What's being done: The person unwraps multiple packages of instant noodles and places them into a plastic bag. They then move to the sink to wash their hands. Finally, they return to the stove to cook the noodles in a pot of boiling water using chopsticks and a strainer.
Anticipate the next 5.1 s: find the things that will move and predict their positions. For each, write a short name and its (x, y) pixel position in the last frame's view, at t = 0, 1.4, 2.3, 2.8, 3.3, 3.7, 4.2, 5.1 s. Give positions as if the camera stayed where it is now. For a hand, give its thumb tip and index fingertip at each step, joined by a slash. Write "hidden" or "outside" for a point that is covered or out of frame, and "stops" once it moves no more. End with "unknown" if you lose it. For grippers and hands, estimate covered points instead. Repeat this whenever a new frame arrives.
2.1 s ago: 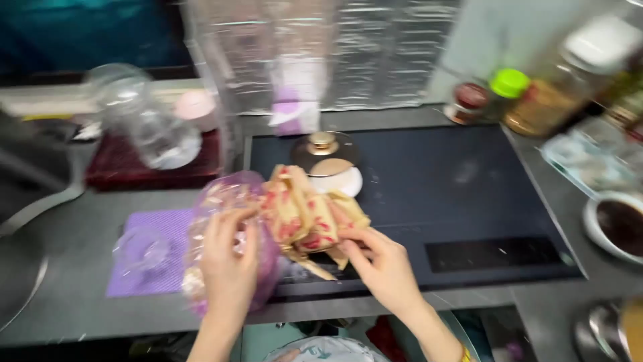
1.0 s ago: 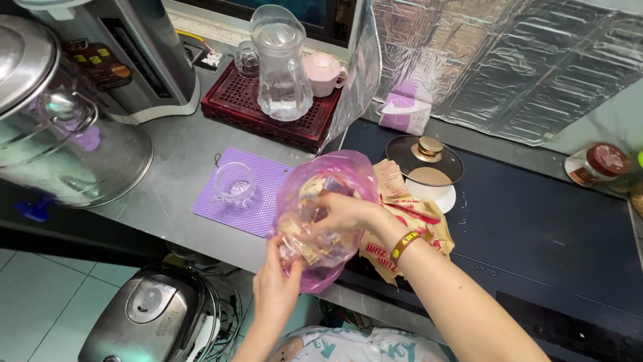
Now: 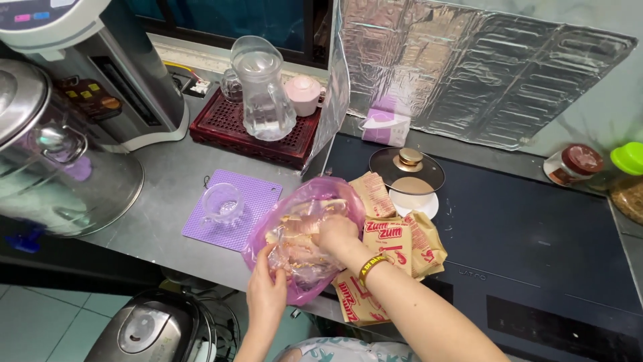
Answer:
purple plastic bag: (303, 239) (318, 238) stops
tan Zum Zum noodle packet: hidden (382, 209) (512, 248) (584, 272) (602, 247) outside outside outside
torn tan wrapper strip: hidden hidden hidden (627, 273) (502, 267) stops
crumpled clear plastic wrap: (303, 244) (299, 220) stops
left hand: (277, 271)/(275, 245) (381, 190)/(380, 179) (506, 206)/(512, 209) (520, 230)/(530, 230) (536, 213)/(542, 213) (613, 272)/(623, 274) outside outside
right hand: (317, 235)/(328, 243) (392, 183)/(397, 158) (537, 189)/(533, 196) outside (588, 293)/(606, 284) outside outside outside

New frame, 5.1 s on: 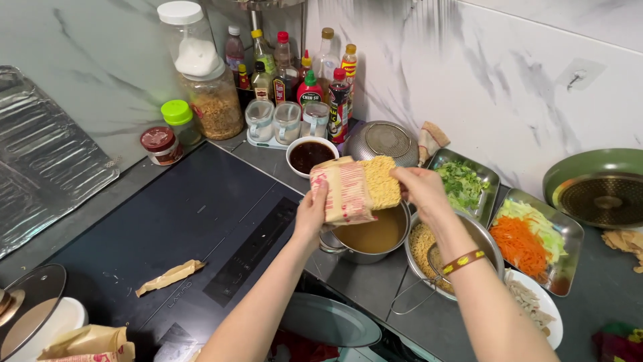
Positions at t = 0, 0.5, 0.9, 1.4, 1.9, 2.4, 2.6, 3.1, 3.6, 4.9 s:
tan Zum Zum noodle packet: (342, 191) (300, 201) (266, 247) outside outside outside outside outside stops
yellow instant noodle block: (380, 182) (363, 202) hidden hidden hidden hidden hidden hidden hidden hidden
red seasoning sachets: hidden hidden hidden hidden outside outside outside (66, 359) (99, 344) outside
empty tan noodle wrapper: (90, 345) (90, 345) (90, 345) (90, 345) (90, 345) (90, 345) (90, 345) (52, 339) outside (53, 338)
left hand: (325, 180)/(326, 189) (283, 184)/(312, 189) (242, 219)/(279, 227) (90, 360)/outside outside outside outside outside outside outside
right hand: (391, 174)/(393, 177) (363, 213)/(375, 203) (292, 223)/(286, 222) outside outside outside outside outside (107, 355)/(86, 353) outside

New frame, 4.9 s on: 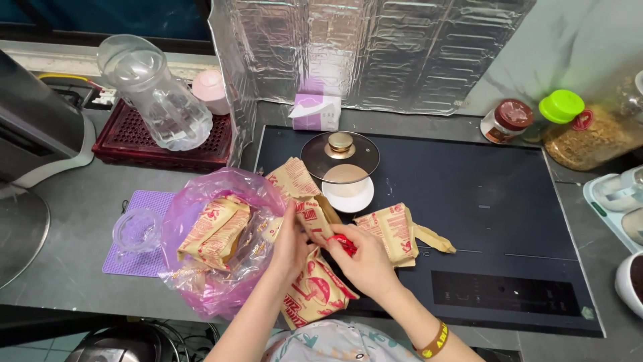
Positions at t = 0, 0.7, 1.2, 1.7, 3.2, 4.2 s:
red seasoning sachets: (344, 243) (399, 234) (427, 229) hidden (412, 187) (421, 213)
empty tan noodle wrapper: (316, 219) (338, 223) (364, 249) (387, 259) stops
empty tan noodle wrapper: (390, 234) (390, 234) (390, 237) (398, 232) (399, 209) (399, 209)
empty tan noodle wrapper: (292, 180) (292, 180) (292, 180) (292, 180) (317, 182) (294, 189)
left hand: (291, 193)/(305, 202) (308, 207)/(329, 197) (355, 217)/(351, 229) (378, 228)/(375, 236) (316, 212)/(298, 142) (343, 283)/(349, 215)
right hand: (332, 241)/(323, 226) (352, 239)/(354, 239) (411, 233)/(410, 226) (388, 232)/(389, 230) (375, 185)/(376, 176) (435, 214)/(439, 216)

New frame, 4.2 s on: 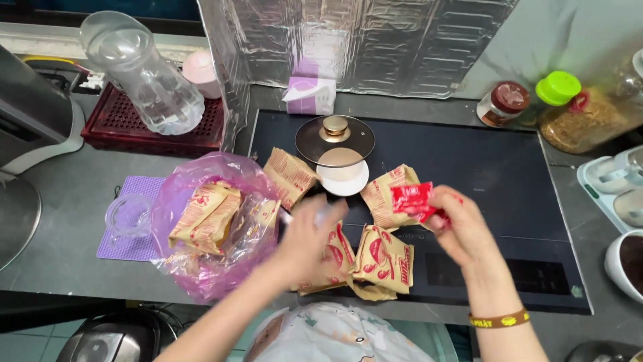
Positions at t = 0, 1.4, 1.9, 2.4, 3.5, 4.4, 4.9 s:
red seasoning sachets: (414, 199) hidden (372, 234) (496, 250) outside outside hidden
empty tan noodle wrapper: (332, 259) (324, 215) (321, 222) hidden hidden hidden hidden
left hand: (336, 270)/(342, 202) (305, 227)/(316, 222) (310, 232)/(307, 202) (494, 209)/(517, 216) outside outside (415, 150)/(428, 148)
right hand: (428, 199)/(432, 202) (326, 244)/(334, 239) (368, 233)/(371, 225) (509, 247)/(511, 250) outside unknown

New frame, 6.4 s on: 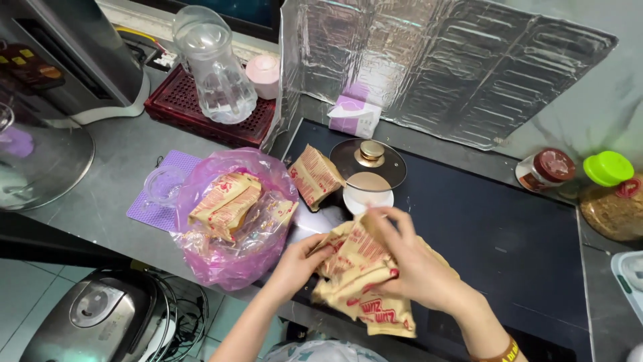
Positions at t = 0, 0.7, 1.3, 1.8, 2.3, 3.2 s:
purple plastic bag: (235, 218) (235, 218) (235, 218) (235, 218) (235, 218) (264, 188)
tan Zum Zum noodle packet: (226, 204) (226, 204) (226, 204) (226, 204) (226, 204) (285, 199)
empty tan noodle wrapper: (352, 266) (459, 242) (428, 255) (404, 266) (355, 255) (311, 286)
empty tan noodle wrapper: (382, 302) (460, 265) (427, 273) (426, 301) (375, 279) (341, 310)
empty tan noodle wrapper: (387, 246) (467, 222) (434, 234) (435, 236) (378, 213) (333, 255)
empty tan noodle wrapper: (315, 176) (320, 168) (319, 169) (355, 237) (323, 225) hidden
torn tan wrapper strip: hidden (413, 231) (385, 221) hidden hidden hidden
left hand: (332, 251)/(342, 241) (330, 185)/(330, 178) (331, 197)/(325, 155) (346, 247)/(348, 221) (328, 246)/(330, 207) (261, 219)/(263, 222)
right hand: (376, 291)/(366, 209) (461, 255)/(464, 243) (426, 262)/(436, 246) (432, 266)/(425, 239) (372, 251)/(365, 229) (326, 269)/(302, 259)

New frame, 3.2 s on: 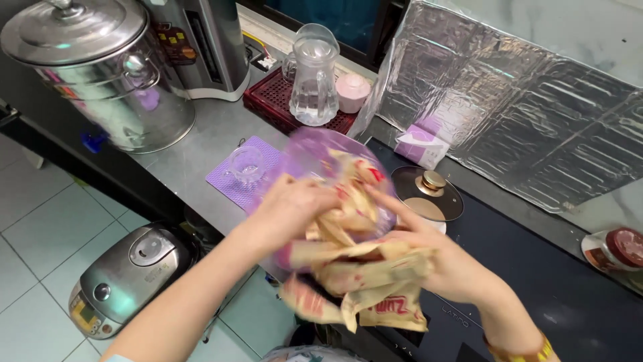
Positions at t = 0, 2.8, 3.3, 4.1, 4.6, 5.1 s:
purple plastic bag: (332, 186) (273, 175) hidden hidden hidden hidden
empty tan noodle wrapper: (367, 277) hidden outside hidden hidden hidden
empty tan noodle wrapper: (387, 259) hidden outside hidden hidden hidden
left hand: (324, 211)/(327, 214) (365, 182)/(365, 182) outside unknown

